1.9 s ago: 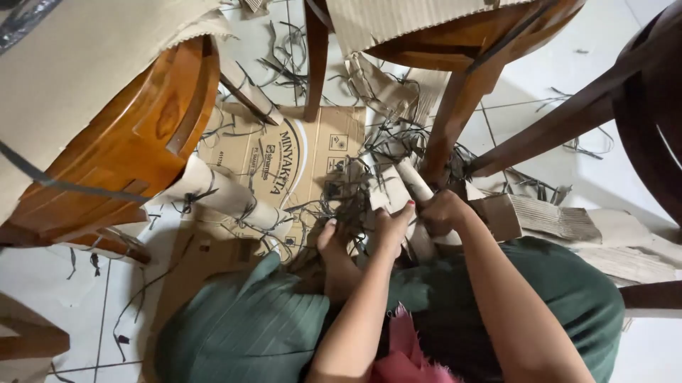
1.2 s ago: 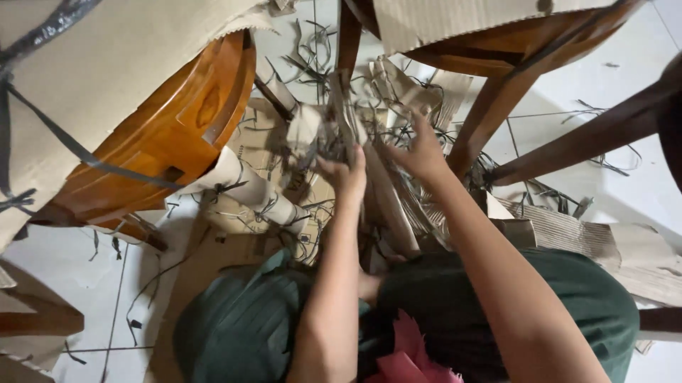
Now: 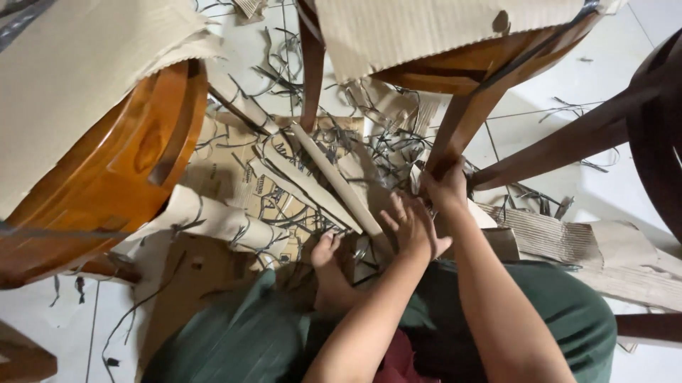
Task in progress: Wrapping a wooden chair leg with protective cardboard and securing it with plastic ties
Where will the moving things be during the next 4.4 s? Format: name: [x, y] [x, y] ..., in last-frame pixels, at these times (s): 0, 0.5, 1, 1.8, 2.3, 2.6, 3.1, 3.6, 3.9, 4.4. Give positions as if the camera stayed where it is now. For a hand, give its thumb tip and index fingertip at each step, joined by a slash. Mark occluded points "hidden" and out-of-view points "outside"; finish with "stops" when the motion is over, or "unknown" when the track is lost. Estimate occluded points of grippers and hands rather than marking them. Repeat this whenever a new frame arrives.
wooden chair with cardboard-covered seat: [448, 53] [452, 51] [450, 58] [448, 64] [450, 79] [447, 74] [453, 68] [440, 70] [442, 65] [419, 77]
bunch of cardboard scraps and tangled ties: [325, 186] [328, 193] [310, 176] [313, 176] [313, 176] [317, 180] [310, 171] [316, 182] [295, 176] [290, 176]
left hand: [451, 239]/[417, 201] [358, 216]/[356, 218] [328, 187]/[321, 173] [380, 214]/[388, 173] [413, 220]/[410, 176] [398, 214]/[398, 213] [350, 195]/[333, 182] [398, 221]/[402, 225] [345, 214]/[346, 216] [402, 247]/[396, 216]
right hand: [423, 174]/[452, 160] [431, 164]/[454, 149] [429, 167]/[457, 154] [383, 213]/[388, 190] [413, 175]/[444, 171] [429, 178]/[438, 169] [431, 174]/[437, 165] [428, 177]/[435, 163] [427, 175]/[434, 163] [408, 195]/[417, 180]

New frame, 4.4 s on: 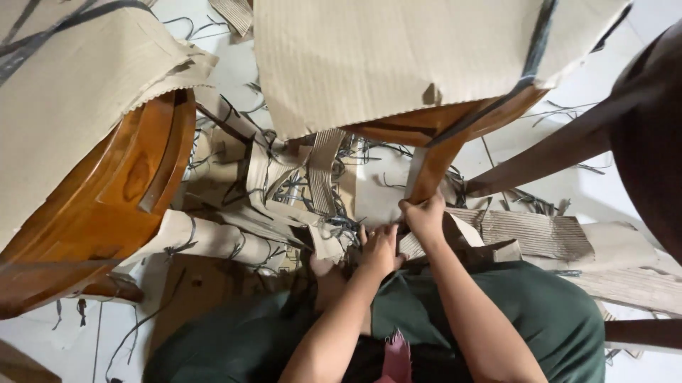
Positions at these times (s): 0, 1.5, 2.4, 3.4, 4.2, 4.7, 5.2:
wooden chair with cardboard-covered seat: [410, 90] [400, 62] stops
corrugated cardboard wrapping piece: hidden [397, 231] [444, 225] [433, 175] [422, 181] [425, 173] [427, 175]
left hand: [404, 256]/[397, 225] [407, 298]/[395, 284] [422, 220]/[410, 191] [405, 192]/[402, 185] [391, 183]/[395, 179] [427, 186]/[403, 177] [424, 188]/[399, 177]
right hand: [407, 205]/[416, 189] [424, 272]/[428, 263] [480, 242]/[469, 240] [435, 170]/[435, 161] [437, 170]/[455, 142] [439, 156]/[455, 126] [428, 229]/[434, 217]

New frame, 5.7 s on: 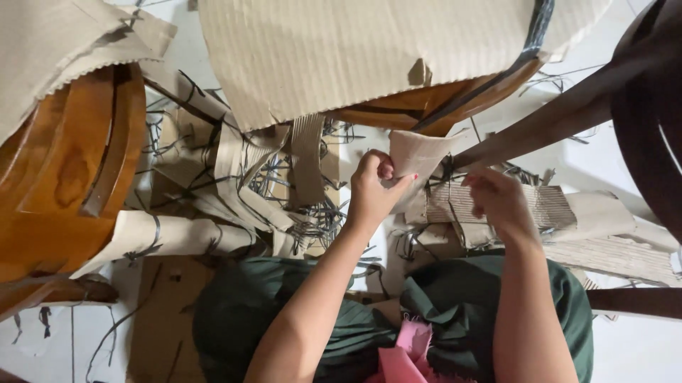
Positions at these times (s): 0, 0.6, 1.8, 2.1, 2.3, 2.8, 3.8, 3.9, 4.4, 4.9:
dark plastic tie: [464, 191] [542, 193] [463, 163] [469, 177] [470, 173] [464, 141] [463, 151] [460, 152] [396, 153] [396, 152]
left hand: [412, 178]/[387, 170] [410, 179]/[387, 174] [409, 182]/[360, 137] [416, 182]/[363, 122] [418, 182]/[388, 133] [412, 183]/[378, 143] [402, 175]/[365, 144] [402, 174]/[364, 143] [407, 160]/[387, 153] [394, 169]/[396, 144]
right hand: [476, 191]/[467, 180] [585, 183]/[566, 187] [467, 140]/[468, 147] [451, 141]/[450, 143] [458, 140]/[455, 147] [480, 144]/[474, 145] [465, 158]/[471, 138] [445, 170]/[469, 145] [445, 157]/[430, 158] [410, 152]/[422, 162]

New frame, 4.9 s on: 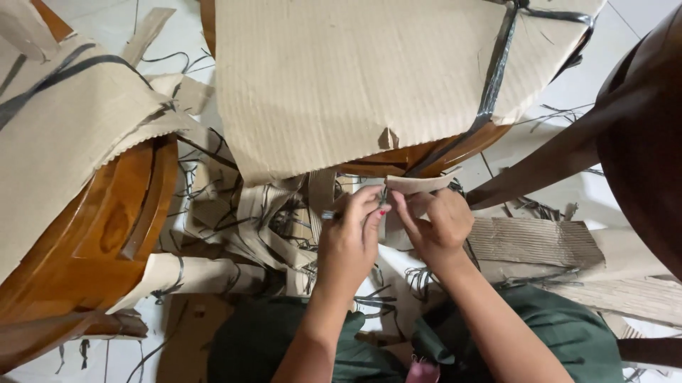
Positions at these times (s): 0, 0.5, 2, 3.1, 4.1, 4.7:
dark plastic tie: [384, 194] [398, 208] [437, 214] [413, 211] [402, 207] [403, 201]
left hand: [380, 210]/[381, 187] [402, 235]/[421, 232] [423, 209]/[431, 203] [404, 223]/[395, 224] [375, 205]/[373, 205] [363, 194]/[373, 199]
right hand: [399, 194]/[410, 202] [396, 203]/[394, 200] [468, 234]/[461, 221] [420, 213]/[419, 223] [417, 231]/[421, 235] [452, 201]/[447, 210]

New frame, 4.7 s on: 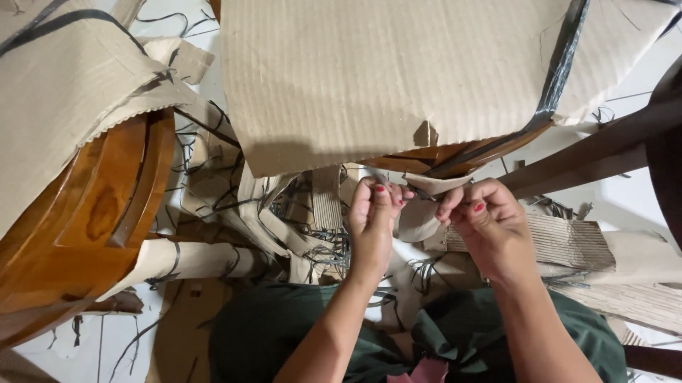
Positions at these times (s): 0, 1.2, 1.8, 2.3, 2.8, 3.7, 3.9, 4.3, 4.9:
dark plastic tie: [423, 195] [419, 197] [417, 196] [425, 190] [425, 192] [438, 193] [441, 198] [422, 191] [424, 192]
left hand: [379, 185]/[389, 190] [411, 204]/[401, 204] [385, 193]/[389, 193] [387, 190]/[370, 183] [384, 206]/[392, 197] [427, 191]/[421, 193] [428, 194]/[433, 193] [421, 201]/[421, 206] [422, 194]/[415, 194]
right hand: [478, 199]/[471, 208] [474, 195]/[467, 202] [471, 197]/[467, 203] [458, 205]/[461, 211] [455, 197]/[449, 204] [449, 220]/[451, 223] [429, 236]/[425, 239] [425, 222]/[428, 214] [438, 207]/[423, 205]

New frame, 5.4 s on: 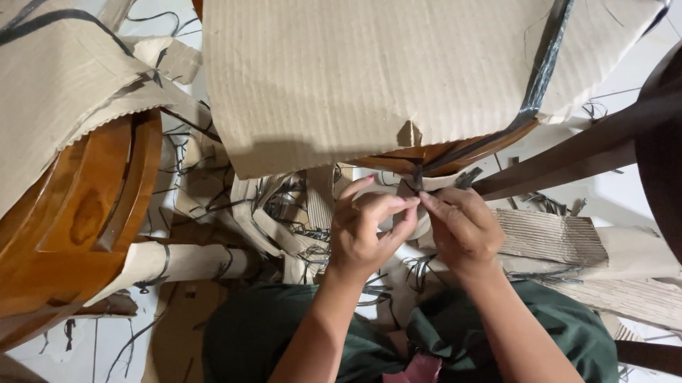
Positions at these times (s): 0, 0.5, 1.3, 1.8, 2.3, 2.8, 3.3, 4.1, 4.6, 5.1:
dark plastic tie: [419, 186] [417, 195] [422, 192] [441, 183] stops
dark plastic tie: hidden hidden hidden [370, 281] [371, 282] [365, 264] [392, 245] [419, 241] [483, 204] [448, 209]
left hand: [411, 198]/[403, 197] [415, 206]/[379, 169] [400, 199]/[366, 202] [352, 255]/[356, 241] [347, 268]/[352, 261] [352, 258]/[358, 251] [377, 252]/[379, 268] [394, 244]/[401, 249] [381, 227]/[376, 194] [392, 199]/[394, 172]
right hand: [428, 196]/[421, 202] [424, 199]/[425, 200] [441, 194]/[443, 207] [445, 251]/[451, 221] [391, 273]/[391, 266] [382, 279]/[380, 277] [438, 222]/[434, 223] [436, 242]/[439, 236] [488, 190]/[485, 186] [446, 185]/[455, 196]

